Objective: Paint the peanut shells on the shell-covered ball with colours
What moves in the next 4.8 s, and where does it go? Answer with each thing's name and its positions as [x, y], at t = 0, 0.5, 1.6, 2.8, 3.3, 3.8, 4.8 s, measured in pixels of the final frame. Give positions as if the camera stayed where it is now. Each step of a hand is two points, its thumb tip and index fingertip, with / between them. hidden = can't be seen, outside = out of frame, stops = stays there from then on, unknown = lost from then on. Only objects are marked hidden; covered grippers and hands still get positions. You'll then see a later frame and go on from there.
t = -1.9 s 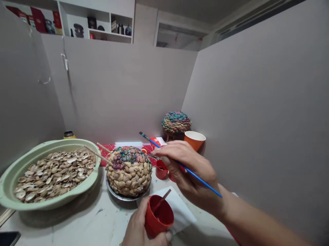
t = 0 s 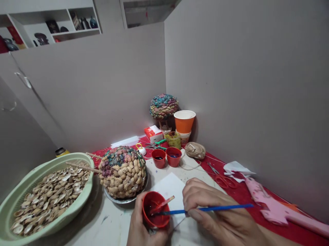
blue paintbrush: [203, 209] [179, 206] [176, 185] [142, 162] [141, 164] [135, 161] [138, 172]
red paint cup with stir stick: [156, 211] [158, 216] [154, 208] [162, 205] [164, 206] stops
left hand: [164, 217]/[152, 196] [172, 221]/[156, 196] [167, 223]/[154, 194] [172, 223]/[159, 195] [174, 221]/[161, 195] [174, 222]/[161, 194] [173, 218]/[161, 196]
right hand: [187, 206]/[188, 219] [172, 206]/[168, 215] [172, 174]/[175, 183] [137, 161]/[134, 163] [136, 163]/[133, 170] [127, 161]/[124, 168] [131, 173]/[126, 178]

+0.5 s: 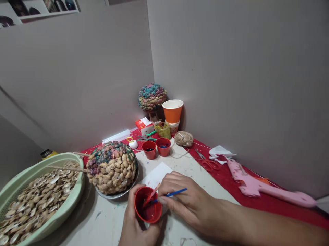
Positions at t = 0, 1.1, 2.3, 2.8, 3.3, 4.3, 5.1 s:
blue paintbrush: [166, 196] [163, 176] [127, 159] [127, 160] [117, 159] [121, 170] [124, 172]
red paint cup with stir stick: [148, 206] [144, 200] [153, 195] [155, 195] stops
left hand: [161, 210]/[146, 188] [156, 212]/[145, 186] [162, 211]/[150, 186] [164, 208]/[152, 186] stops
right hand: [159, 198]/[156, 206] [158, 166]/[163, 174] [121, 158]/[119, 160] [121, 160]/[119, 167] [109, 159]/[107, 167] [114, 172]/[109, 178] [116, 173]/[110, 179]

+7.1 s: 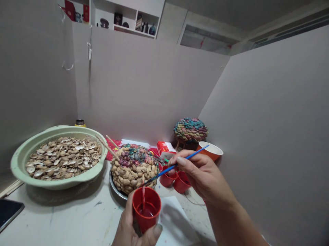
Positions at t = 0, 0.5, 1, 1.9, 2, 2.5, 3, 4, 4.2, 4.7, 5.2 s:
blue paintbrush: [173, 166] [173, 168] [178, 175] [181, 160] [180, 160] [182, 158] [181, 156] [184, 164] [179, 171] [178, 170] [183, 174]
red paint cup with stir stick: [147, 208] [153, 214] [154, 215] [155, 216] [155, 216] [155, 216] [156, 216] [156, 215] stops
left hand: [156, 226]/[143, 189] [160, 234]/[149, 196] [161, 236]/[149, 194] [162, 238]/[151, 195] [163, 238]/[151, 195] [163, 238]/[151, 195] [165, 238]/[152, 196] [162, 237]/[152, 196] stops
right hand: [175, 157]/[170, 164] [163, 165]/[159, 171] [165, 172]/[161, 176] [172, 158]/[168, 163] [170, 156]/[166, 161] [173, 154]/[169, 160] [174, 150]/[170, 158] [173, 162]/[170, 168] [168, 166]/[166, 175] [169, 166]/[165, 172] [170, 172]/[164, 173]

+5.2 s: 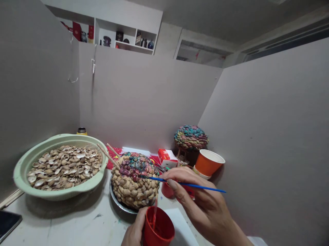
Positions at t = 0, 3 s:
blue paintbrush: [182, 184] [174, 170]
right hand: [170, 182]/[164, 183] [168, 168]/[166, 179]

